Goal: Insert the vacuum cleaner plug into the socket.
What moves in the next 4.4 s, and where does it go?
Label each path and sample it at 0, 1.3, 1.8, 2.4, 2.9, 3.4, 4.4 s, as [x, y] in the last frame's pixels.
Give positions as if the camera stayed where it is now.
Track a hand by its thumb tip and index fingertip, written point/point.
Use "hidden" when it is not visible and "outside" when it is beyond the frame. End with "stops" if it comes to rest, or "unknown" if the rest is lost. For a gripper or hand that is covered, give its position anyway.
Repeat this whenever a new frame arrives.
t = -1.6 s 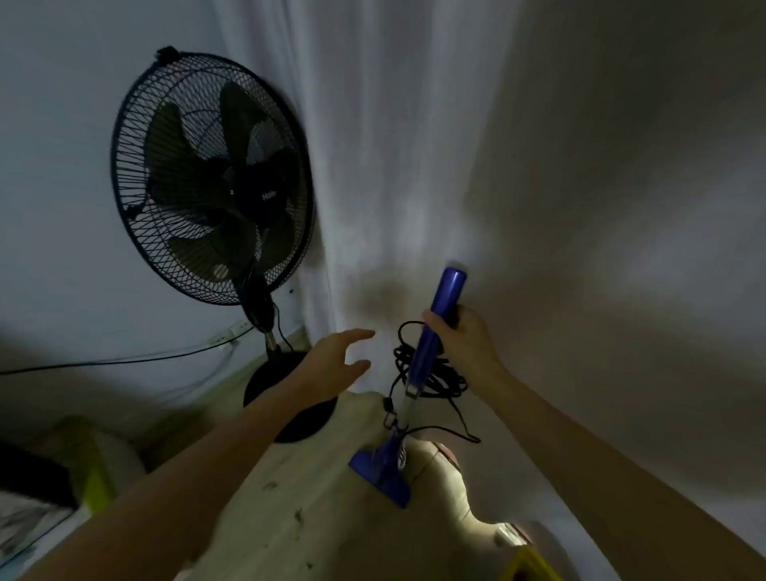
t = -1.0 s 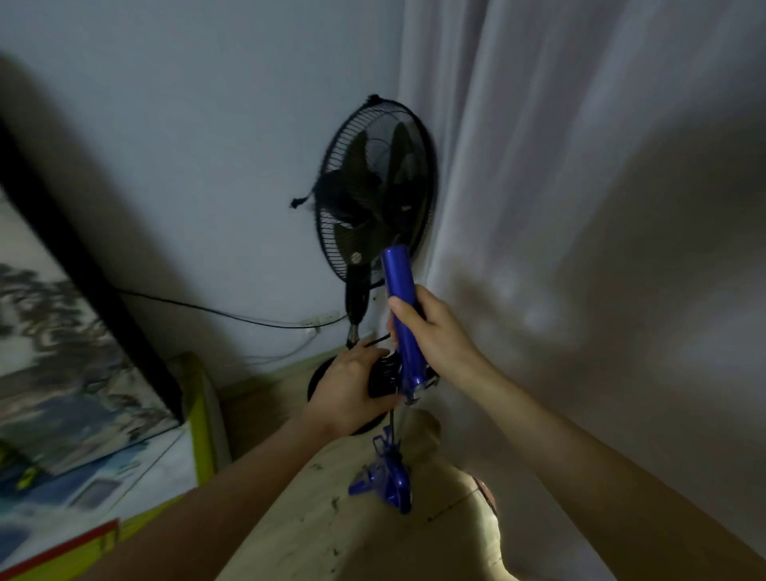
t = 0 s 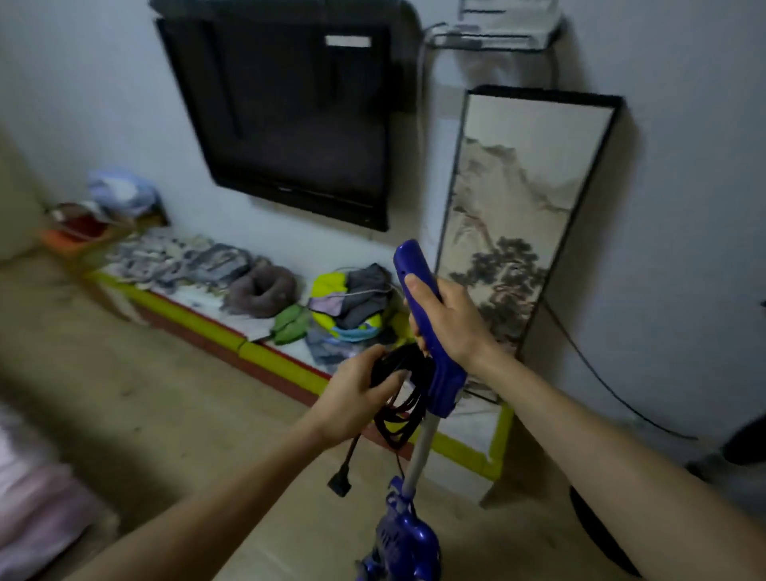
blue stick vacuum cleaner: [429, 429] [206, 341] [208, 317] [249, 351] [265, 363] [257, 379] [257, 379]
coiled black power cord with plug: [401, 395] [108, 272] [119, 261] [116, 277] [129, 285] [129, 278] [171, 337]
left hand: [406, 370]/[404, 363] [133, 271]/[134, 270] [127, 250]/[129, 257] [134, 266]/[132, 274] [148, 280]/[140, 284] [148, 275]/[140, 279] [162, 321]/[163, 326]
right hand: [408, 279]/[409, 307] [111, 211]/[129, 239] [113, 187]/[126, 212] [154, 231]/[170, 247] [199, 251]/[215, 266] [151, 241]/[154, 232] [173, 316]/[203, 321]

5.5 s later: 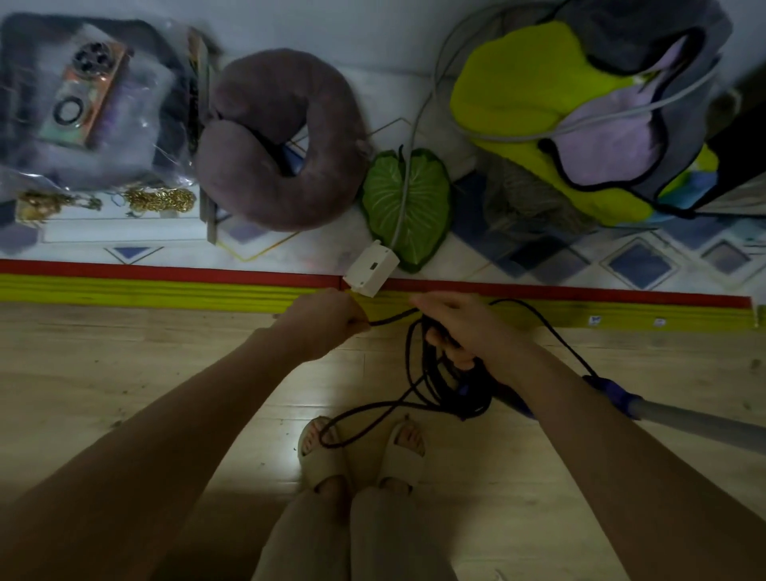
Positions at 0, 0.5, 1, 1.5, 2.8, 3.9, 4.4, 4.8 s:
coiled black power cord with plug: [450, 374] [441, 372] [437, 361] [426, 329] [406, 286] [430, 286] [439, 322] [411, 324]
white extension socket: [371, 268] [371, 268] [369, 266] [377, 266] [356, 234] [369, 208] [341, 236] [341, 236]
left hand: [370, 320]/[365, 323] [393, 327]/[395, 325] [369, 267]/[354, 257] [380, 265]/[380, 254] [361, 208]/[365, 224] [373, 214]/[357, 183] [387, 246]/[386, 238] [428, 250]/[419, 251]
right hand: [410, 300]/[400, 303] [412, 322]/[392, 299] [407, 302]/[406, 329] [404, 290]/[403, 299] [366, 231]/[365, 226] [417, 247]/[430, 226] [423, 292]/[430, 273] [426, 278]/[405, 289]

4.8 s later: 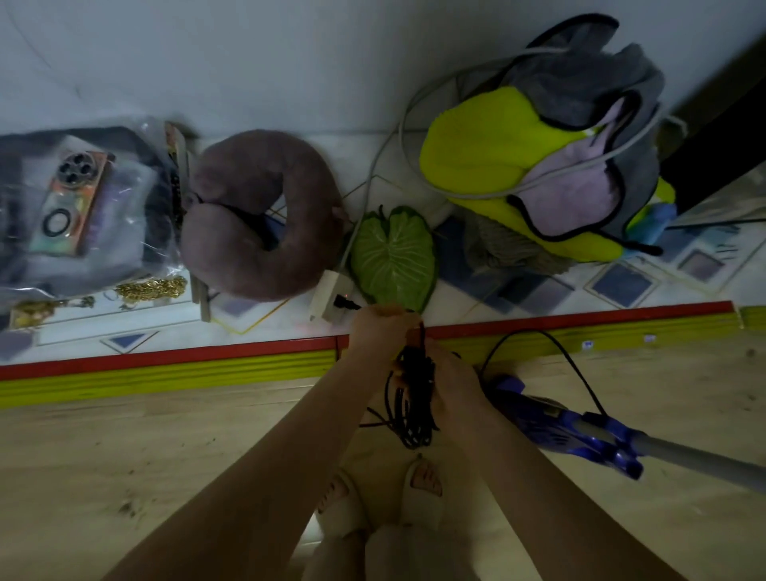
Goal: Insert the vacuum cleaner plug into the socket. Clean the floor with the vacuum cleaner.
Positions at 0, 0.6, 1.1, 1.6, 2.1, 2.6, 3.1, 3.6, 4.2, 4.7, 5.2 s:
blue stick vacuum cleaner: [640, 443] [640, 443] [640, 443] [640, 443] [640, 443] [640, 443] [640, 443] [640, 443] [640, 443] [640, 443] [674, 439]
coiled black power cord with plug: [413, 393] [424, 395] [437, 371] [532, 368] outside hidden hidden hidden hidden hidden hidden
left hand: [420, 317]/[411, 319] [397, 333]/[405, 330] [401, 330]/[400, 316] [578, 376]/[518, 379] outside unknown
right hand: [422, 341]/[402, 356] [427, 341]/[417, 345] [474, 311]/[431, 312] [475, 371]/[450, 365] [677, 454]/[717, 475] outside unknown

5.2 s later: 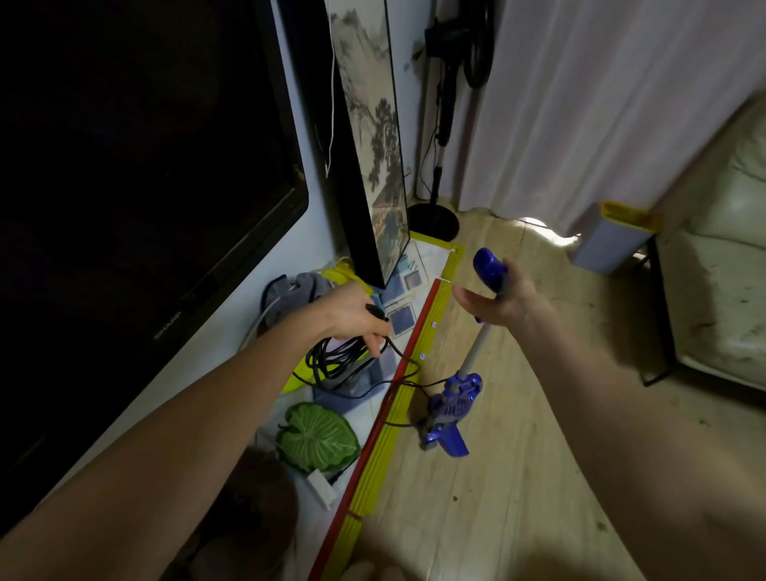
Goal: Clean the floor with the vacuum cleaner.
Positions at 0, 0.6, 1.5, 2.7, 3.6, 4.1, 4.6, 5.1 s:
blue stick vacuum cleaner: [476, 345] [452, 374] [480, 434] [487, 447] outside [468, 554] [492, 431] [502, 385]
coiled black power cord with plug: [345, 356] [381, 348] [421, 398] [424, 456] outside [389, 559] [437, 459] [454, 399]
left hand: [392, 326]/[383, 340] [405, 318]/[401, 325] [449, 364]/[443, 377] [456, 415]/[454, 439] [425, 569]/outside [429, 513]/[419, 528] [463, 415]/[458, 432] [470, 357]/[472, 369]
right hand: [490, 255]/[478, 282] [472, 325]/[482, 321] [492, 434]/[489, 454] [517, 499]/[523, 502] outside outside [505, 475]/[507, 471] [519, 419]/[521, 418]

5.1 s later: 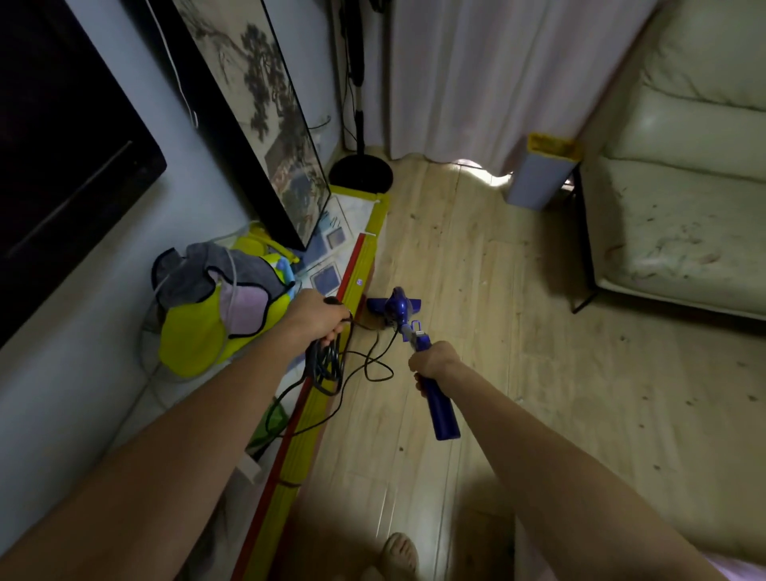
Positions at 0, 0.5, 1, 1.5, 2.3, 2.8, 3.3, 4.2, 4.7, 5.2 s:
blue stick vacuum cleaner: [414, 334] [400, 333] [398, 265] [421, 197] [411, 226] [385, 297] [399, 351] [411, 304] [422, 226] [423, 218]
coiled black power cord with plug: [326, 358] [318, 308] [307, 254] [360, 187] [330, 201] [307, 257] [327, 315] [346, 280] [354, 210] [362, 205]
left hand: [344, 311]/[342, 323] [343, 264]/[338, 276] [328, 215]/[326, 229] [365, 154]/[367, 161] [349, 166]/[343, 175] [340, 221]/[332, 225] [359, 273]/[358, 282] [373, 245]/[367, 251] [380, 186]/[375, 192] [387, 185]/[382, 187]
right hand: [413, 368]/[417, 366] [404, 353]/[409, 350] [398, 290]/[400, 290] [420, 219]/[423, 217] [427, 247]/[427, 243] [395, 306]/[398, 305] [393, 376]/[401, 368] [406, 327]/[409, 325] [417, 254]/[424, 257] [422, 243]/[429, 245]

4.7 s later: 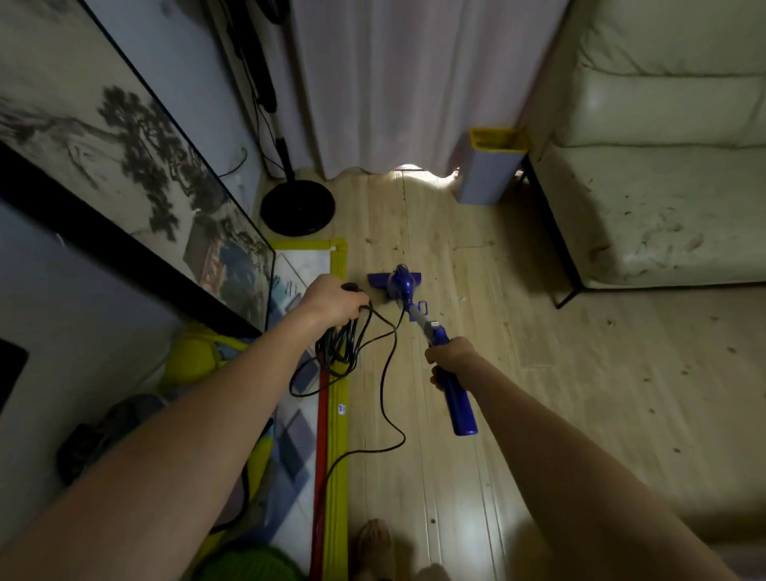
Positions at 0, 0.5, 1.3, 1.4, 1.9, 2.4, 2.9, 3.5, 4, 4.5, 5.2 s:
blue stick vacuum cleaner: [421, 320] [415, 303] [519, 512] [543, 551] outside outside [562, 399] [513, 274] [503, 283] [555, 379] [643, 530]
coiled black power cord with plug: [339, 340] [343, 322] [407, 465] [405, 489] [515, 564] [524, 518] [482, 377] [423, 276] [424, 273] [467, 330] [537, 447]
left hand: [365, 298]/[360, 308] [367, 284]/[364, 292] [439, 410]/[432, 418] [442, 432]/[434, 439] [575, 504]/[561, 508] [576, 465]/[564, 468] [514, 333]/[510, 343] [446, 243]/[446, 252] [449, 243]/[448, 252] [499, 286]/[499, 299] [570, 396]/[580, 415]
right hand: [427, 362]/[434, 358] [426, 339]/[432, 336] [560, 530]/[565, 532] [594, 569]/[596, 565] outside outside [569, 432]/[571, 431] [520, 304]/[524, 304] [505, 319]/[510, 316] [575, 409]/[581, 411] [671, 552]/[681, 563]

